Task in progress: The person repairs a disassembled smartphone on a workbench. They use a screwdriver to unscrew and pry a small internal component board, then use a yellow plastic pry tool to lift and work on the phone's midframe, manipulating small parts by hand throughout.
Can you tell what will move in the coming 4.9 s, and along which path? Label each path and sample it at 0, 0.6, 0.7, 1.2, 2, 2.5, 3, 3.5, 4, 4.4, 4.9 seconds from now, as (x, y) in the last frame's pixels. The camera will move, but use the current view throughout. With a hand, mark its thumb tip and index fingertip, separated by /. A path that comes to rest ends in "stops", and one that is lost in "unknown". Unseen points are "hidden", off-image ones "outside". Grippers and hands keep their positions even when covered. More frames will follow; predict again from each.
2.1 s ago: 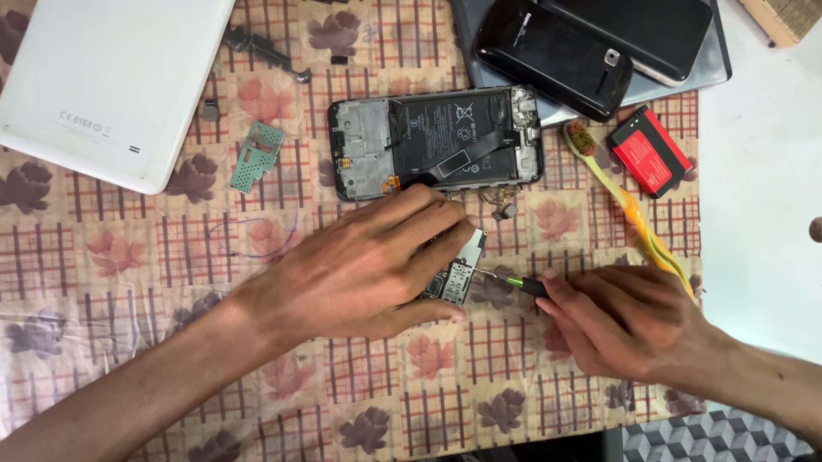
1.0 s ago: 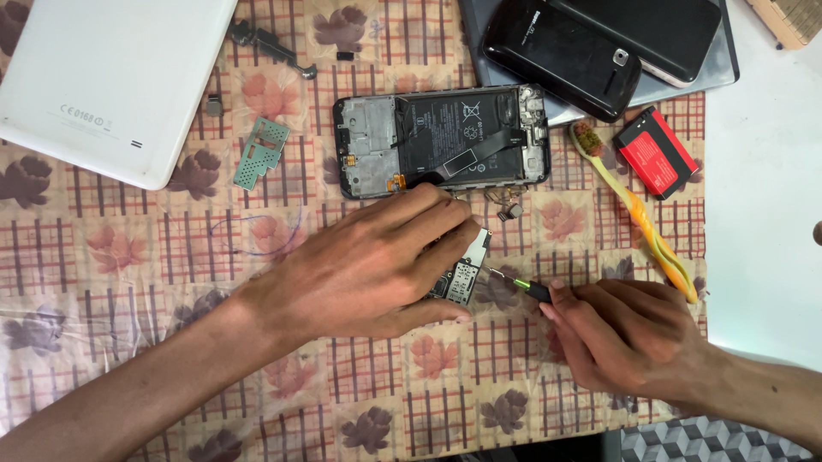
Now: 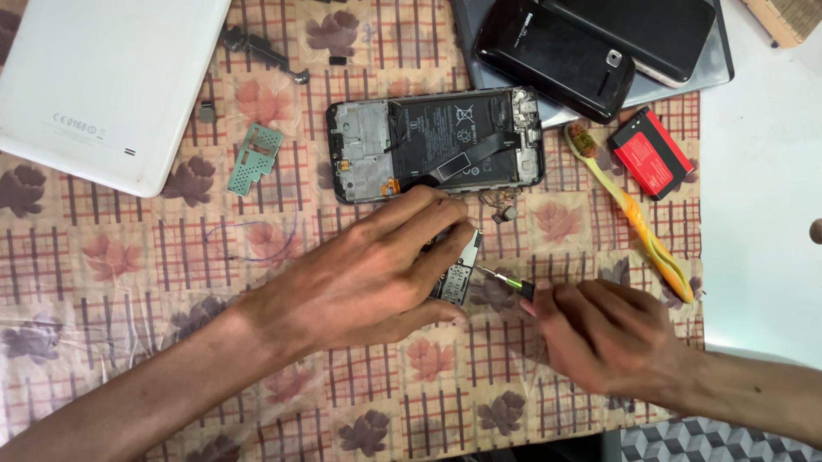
black and green precision screwdriver: (527, 290) (519, 284) (517, 282) (523, 278) (529, 270) (531, 268) (527, 267) (536, 267) (537, 267) (534, 268) (526, 286)
left hand: (462, 326)/(456, 229) (459, 317)/(452, 224) (460, 318)/(452, 227) (450, 310)/(451, 230) (463, 317)/(474, 222) (464, 317)/(475, 223) (466, 316)/(476, 225) (469, 316)/(472, 227) stops
right hand: (550, 297)/(547, 291) (540, 293)/(537, 301) (534, 298)/(545, 294) (533, 300)/(541, 301) (551, 266)/(561, 266) (555, 266)/(565, 271) (544, 272)/(556, 265) (548, 279)/(562, 266) (550, 277)/(558, 262) (553, 273)/(556, 261) (532, 304)/(555, 287)

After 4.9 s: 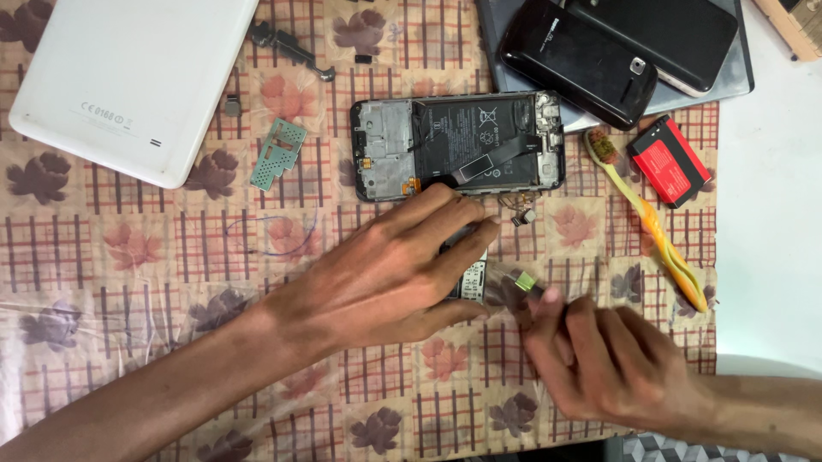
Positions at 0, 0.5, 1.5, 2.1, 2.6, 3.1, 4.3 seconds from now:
black and green precision screwdriver: (534, 290) (549, 296) (536, 293) (536, 286) (530, 288) (527, 278) (517, 280)
left hand: (480, 319)/(480, 226) (486, 326)/(490, 215) (482, 328)/(487, 218) (479, 321)/(488, 220) (476, 318)/(484, 225) (471, 314)/(486, 224) (464, 309)/(481, 226)
right hand: (539, 308)/(564, 292) (563, 318)/(571, 297) (552, 310)/(558, 293) (554, 305)/(556, 287) (550, 312)/(547, 290) (554, 307)/(554, 296) (549, 297)/(542, 290)

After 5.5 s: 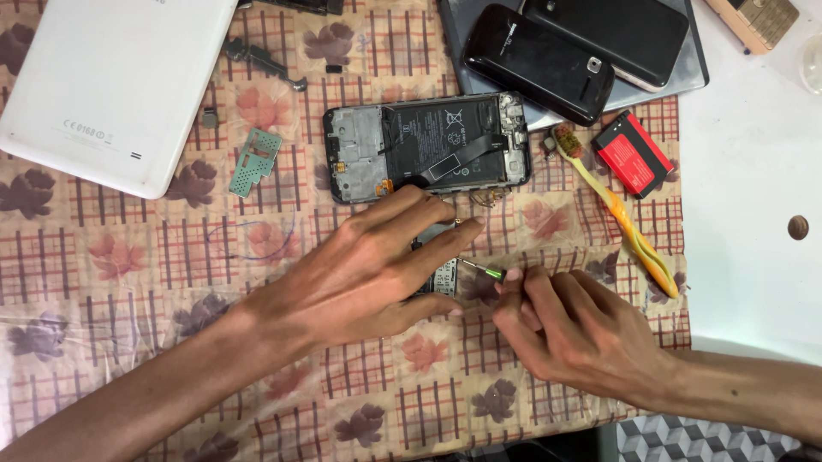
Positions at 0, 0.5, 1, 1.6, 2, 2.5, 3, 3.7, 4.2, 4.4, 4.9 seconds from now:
black and green precision screwdriver: (502, 276) (499, 271) (516, 245) (515, 259) (512, 260) (522, 269) (491, 279) (477, 285) (509, 239) (514, 263) (496, 258)
phone circuit board with metal shields: (442, 271) (440, 270) (446, 267) (445, 268) (447, 269) (447, 269) (452, 279) (455, 281) stops
left hand: (454, 307)/(464, 225) (451, 306)/(467, 226) (467, 314)/(478, 187) (464, 313)/(479, 186) (467, 312)/(483, 191) (459, 311)/(497, 186) (464, 325)/(502, 192) (457, 298)/(515, 191) (464, 305)/(515, 189) (470, 310)/(519, 195) (467, 316)/(513, 195)
right hand: (521, 299)/(529, 293) (530, 279)/(522, 277) (528, 261)/(535, 243) (547, 263)/(539, 261) (542, 266)/(538, 259) (515, 284)/(532, 255) (513, 268)/(505, 253) (508, 289)/(525, 243) (570, 235)/(538, 214) (531, 286)/(524, 249) (508, 279)/(510, 248)

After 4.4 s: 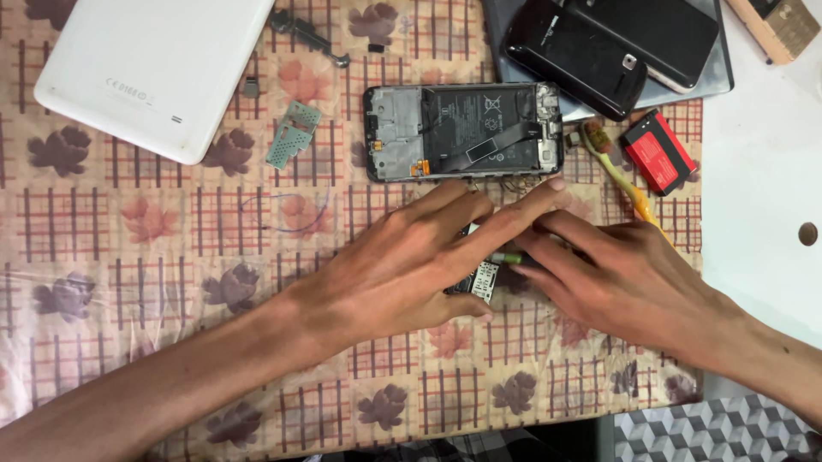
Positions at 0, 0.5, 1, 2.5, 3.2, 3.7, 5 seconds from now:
black and green precision screwdriver: (524, 259) (508, 253) (492, 262) hidden (499, 249) (488, 283) (553, 248)
phone circuit board with metal shields: (479, 273) (475, 270) (475, 275) (478, 271) (476, 269) (468, 270) (476, 257)
left hand: (481, 302)/(543, 187) (477, 309)/(537, 188) (473, 287)/(545, 187) (477, 290)/(536, 173) (477, 291)/(540, 179) (474, 288)/(548, 190) (486, 301)/(486, 216)
right hand: (539, 283)/(535, 246) (518, 274)/(522, 244) (525, 282)/(522, 252) (536, 243)/(513, 211) (533, 253)/(521, 245) (531, 269)/(508, 249) (560, 266)/(547, 237)

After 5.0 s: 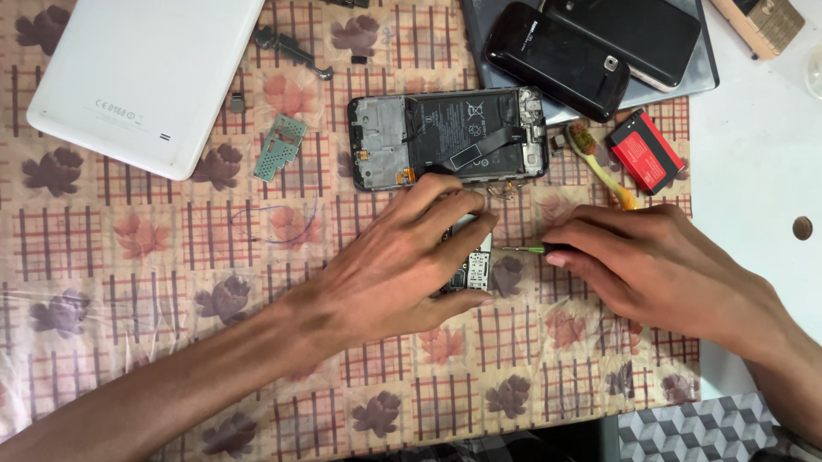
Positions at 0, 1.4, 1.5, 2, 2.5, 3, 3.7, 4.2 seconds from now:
black and green precision screwdriver: (548, 249) (521, 257) (518, 258) (519, 255) (514, 253) (509, 261) (534, 262) (535, 247)
phone circuit board with metal shields: (471, 261) (464, 272) (462, 272) (464, 267) (456, 259) (458, 264) (459, 273) (460, 260)
left hand: (483, 304)/(479, 220) (473, 299)/(488, 230) (468, 300)/(487, 233) (478, 304)/(468, 226) (442, 289)/(464, 222) (430, 267)/(460, 235) (412, 257)/(500, 244) (458, 305)/(460, 229)
right hand: (555, 267)/(542, 238) (540, 286)/(538, 261) (546, 275)/(546, 276) (535, 267)/(553, 264) (532, 272)/(538, 269) (568, 291)/(533, 269) (552, 281)/(539, 257) (549, 266)/(546, 244)

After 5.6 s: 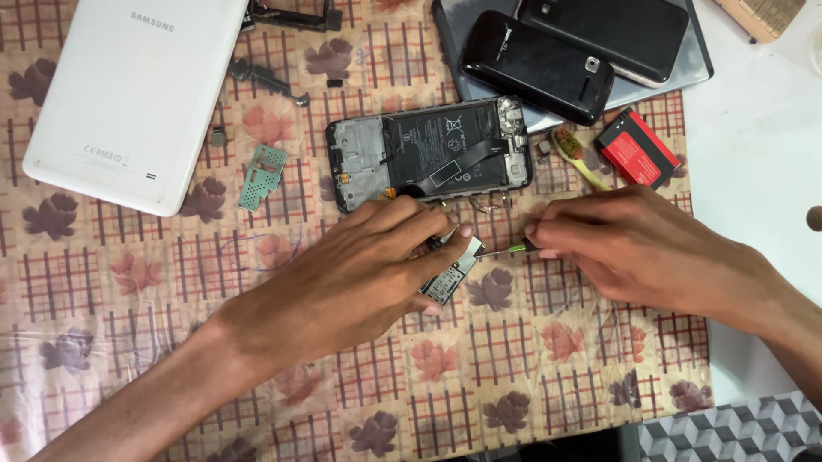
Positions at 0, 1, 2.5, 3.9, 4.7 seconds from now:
black and green precision screwdriver: (529, 245) (514, 244) (505, 265) (493, 239) (510, 242)
left hand: (422, 308)/(455, 249) (415, 306)/(445, 257) (423, 302)/(444, 247) (425, 308)/(452, 222) (420, 302)/(456, 234)
right hand: (576, 246)/(546, 247) (557, 237)/(527, 240) (525, 280)/(525, 279) (533, 245)/(523, 246) (539, 252)/(532, 241)

